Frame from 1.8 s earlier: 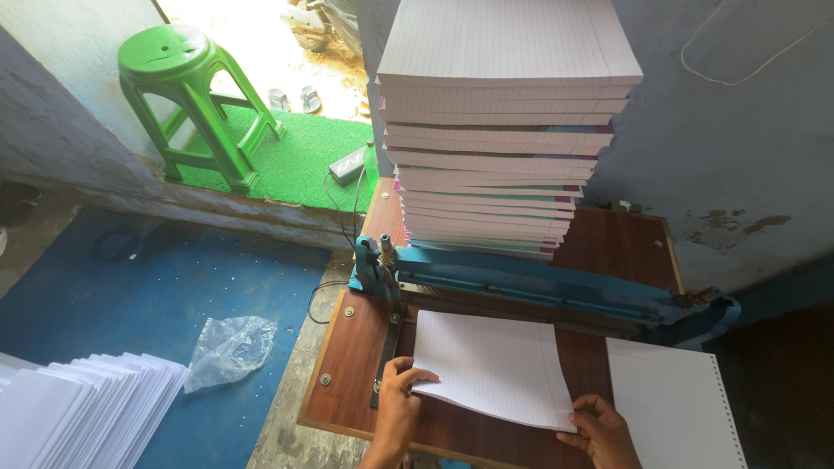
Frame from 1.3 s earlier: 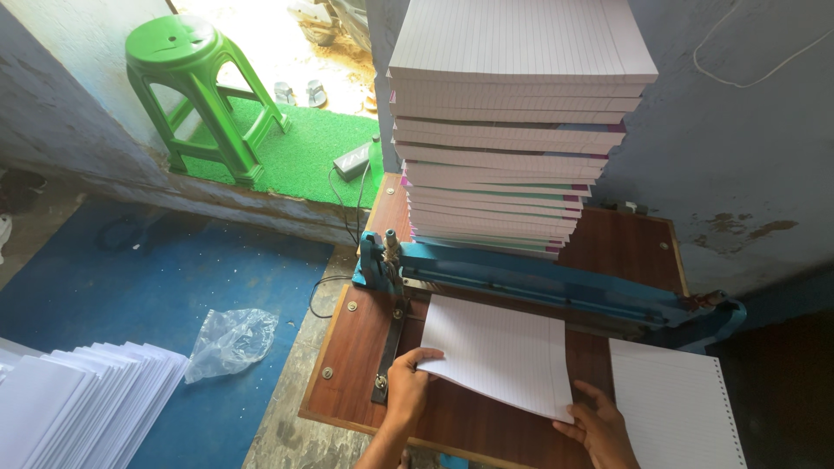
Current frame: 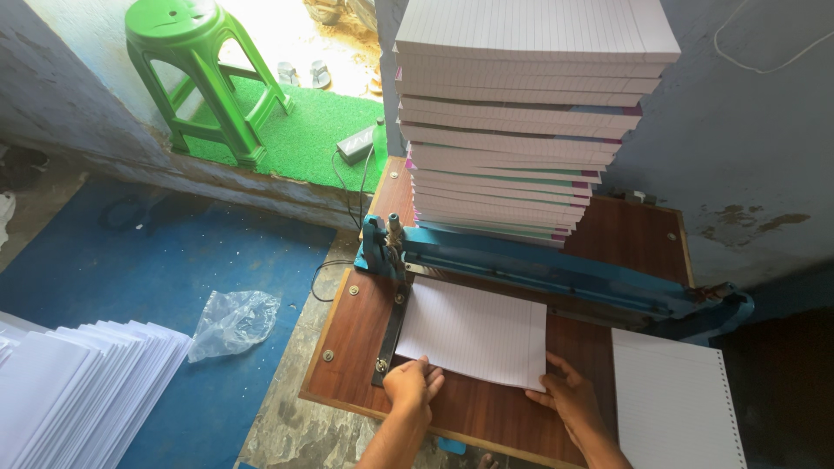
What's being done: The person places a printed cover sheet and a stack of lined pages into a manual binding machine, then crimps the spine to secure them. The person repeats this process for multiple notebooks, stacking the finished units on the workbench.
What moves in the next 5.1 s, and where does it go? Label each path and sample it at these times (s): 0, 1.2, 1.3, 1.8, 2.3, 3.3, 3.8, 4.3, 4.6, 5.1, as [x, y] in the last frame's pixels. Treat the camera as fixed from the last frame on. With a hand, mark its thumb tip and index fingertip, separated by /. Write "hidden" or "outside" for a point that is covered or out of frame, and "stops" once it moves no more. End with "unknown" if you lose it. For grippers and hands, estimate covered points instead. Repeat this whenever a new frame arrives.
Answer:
sheaf of lined pages: [473, 334] [474, 331] [475, 332] [473, 329] [471, 328] [470, 328] [472, 327] [472, 331] [477, 334] [490, 339]
left hand: [421, 358]/[428, 359] [417, 359]/[419, 358] [417, 358]/[419, 358] [417, 358]/[419, 357] [413, 354]/[414, 354] [413, 355]/[414, 355] [414, 355]/[416, 356] [414, 358]/[416, 359] [440, 375]/[426, 369] [481, 386]/[497, 357]
right hand: [542, 376]/[547, 358] [523, 389]/[541, 361] [523, 389]/[539, 365] [525, 389]/[541, 365] [521, 388]/[540, 361] [519, 386]/[534, 362] [520, 386]/[539, 361] [538, 372]/[545, 364] [541, 382]/[556, 369] [557, 387]/[576, 369]

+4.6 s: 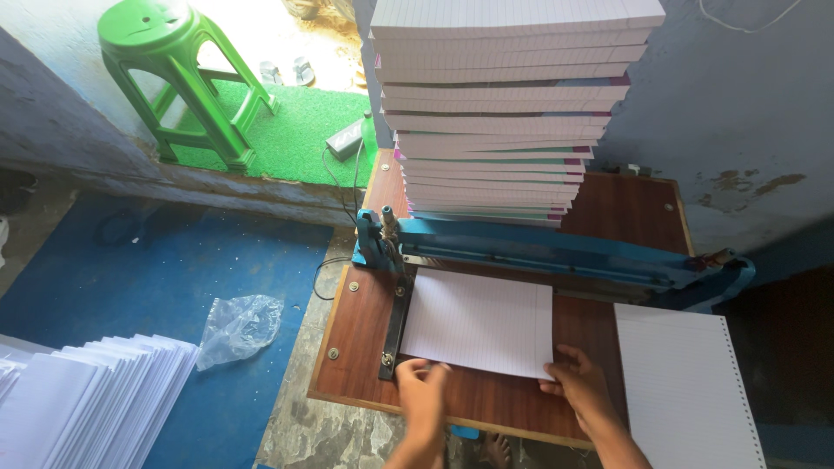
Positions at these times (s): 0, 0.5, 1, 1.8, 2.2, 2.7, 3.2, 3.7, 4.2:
sheaf of lined pages: [480, 322] [492, 326] [504, 325] [630, 306] [655, 345] [719, 398] [714, 393] [706, 392] [703, 391]
left hand: [445, 364]/[431, 360] [487, 372]/[501, 342] [501, 350]/[507, 339] [599, 307]/[604, 299] [618, 321]/[621, 325] [678, 369]/[674, 373] [661, 366]/[654, 366] stops
right hand: [547, 365]/[561, 350] [562, 367]/[581, 348] [582, 350]/[597, 338] [646, 336]/[635, 320] [718, 368]/[713, 360] [777, 401]/[772, 396] [765, 399]/[759, 398] [752, 398]/[764, 387] [747, 401]/[757, 388]

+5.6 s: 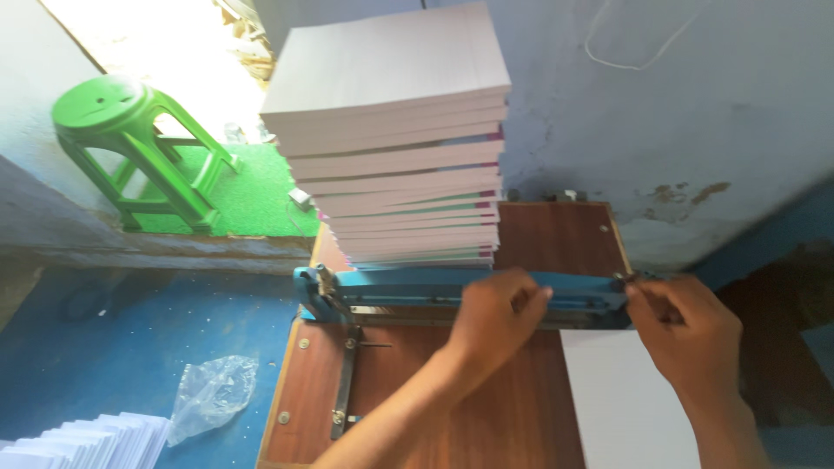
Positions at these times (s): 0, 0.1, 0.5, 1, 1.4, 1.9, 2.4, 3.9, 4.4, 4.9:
sheaf of lined pages: [387, 60] [387, 60] [387, 60] [371, 61] [374, 63] [373, 61] [360, 55] [421, 4] [451, 209] [438, 344]
left hand: [546, 290]/[533, 300] [520, 260]/[505, 267] [392, 125]/[380, 109] [387, 115]/[381, 88] [388, 117]/[380, 94] [402, 110]/[377, 96] [380, 79]/[376, 64] outside [273, 192]/[285, 186] [352, 342]/[357, 337]
right hand: [631, 294]/[638, 287] [593, 259]/[600, 252] [470, 132]/[474, 110] [446, 108]/[446, 85] [447, 104]/[452, 86] [452, 89]/[458, 77] [427, 59]/[436, 44] outside/[577, 3] [550, 189]/[568, 185] [503, 342]/[504, 328]

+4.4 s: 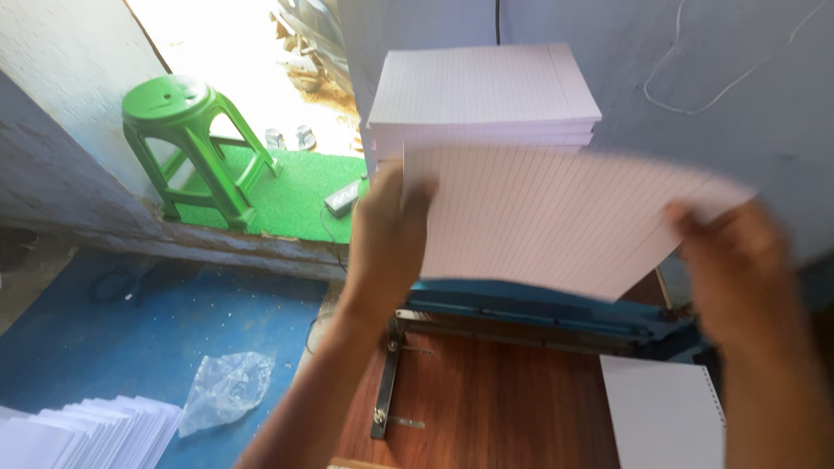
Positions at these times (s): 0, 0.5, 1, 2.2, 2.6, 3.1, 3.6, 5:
sheaf of lined pages: [554, 219] [502, 353] [494, 360] [490, 361] [491, 362] [480, 385] [484, 389] [465, 372]
left hand: [424, 183]/[427, 179] [427, 338]/[432, 333] [421, 347]/[426, 338] [421, 341]/[427, 338] [409, 366]/[427, 354] [406, 413]/[428, 398] [401, 413]/[428, 396] [415, 410]/[419, 407]
right hand: [674, 207]/[681, 206] [574, 354]/[571, 342] [567, 362]/[559, 344] [589, 362]/[574, 357] [587, 374]/[577, 370] [567, 428]/[562, 424] [560, 444]/[566, 432] [532, 419]/[538, 404]

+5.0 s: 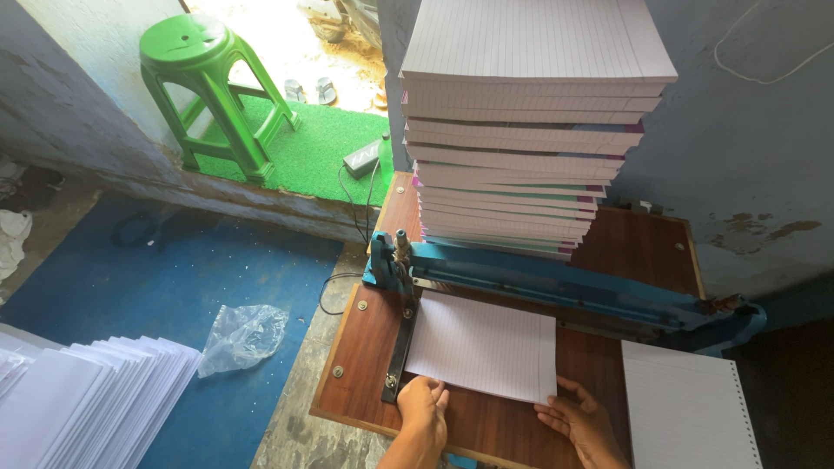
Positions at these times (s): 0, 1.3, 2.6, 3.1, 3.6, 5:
right hand: [551, 398]/[556, 383] [537, 407]/[556, 379] [556, 393]/[554, 377] stops

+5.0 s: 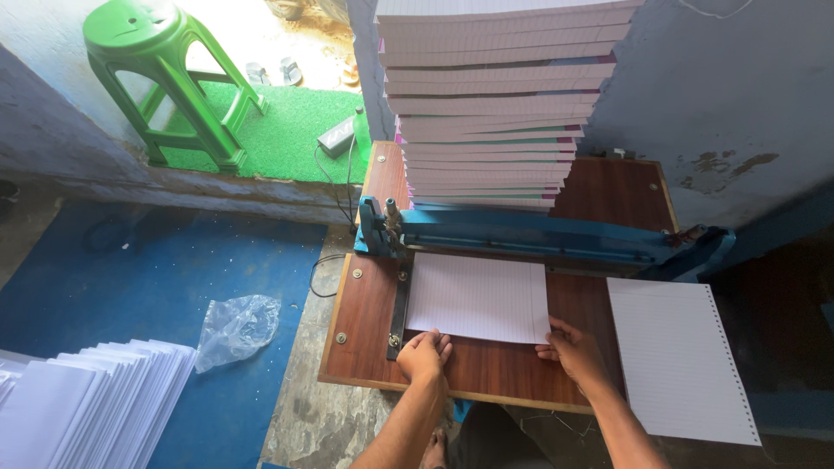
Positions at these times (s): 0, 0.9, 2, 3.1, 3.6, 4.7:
sheaf of lined pages: [478, 297] [489, 300] [530, 285] [679, 318] [716, 349] [720, 351]
left hand: [433, 333]/[435, 332] [439, 337]/[441, 341] [515, 307]/[520, 297] [620, 296]/[622, 309] [650, 328]/[647, 337] [666, 334]/[651, 342]
right hand: [550, 333]/[549, 320] [559, 342]/[565, 324] [622, 314]/[601, 306] [712, 335]/[705, 331] [738, 348]/[738, 348] [739, 352]/[757, 344]

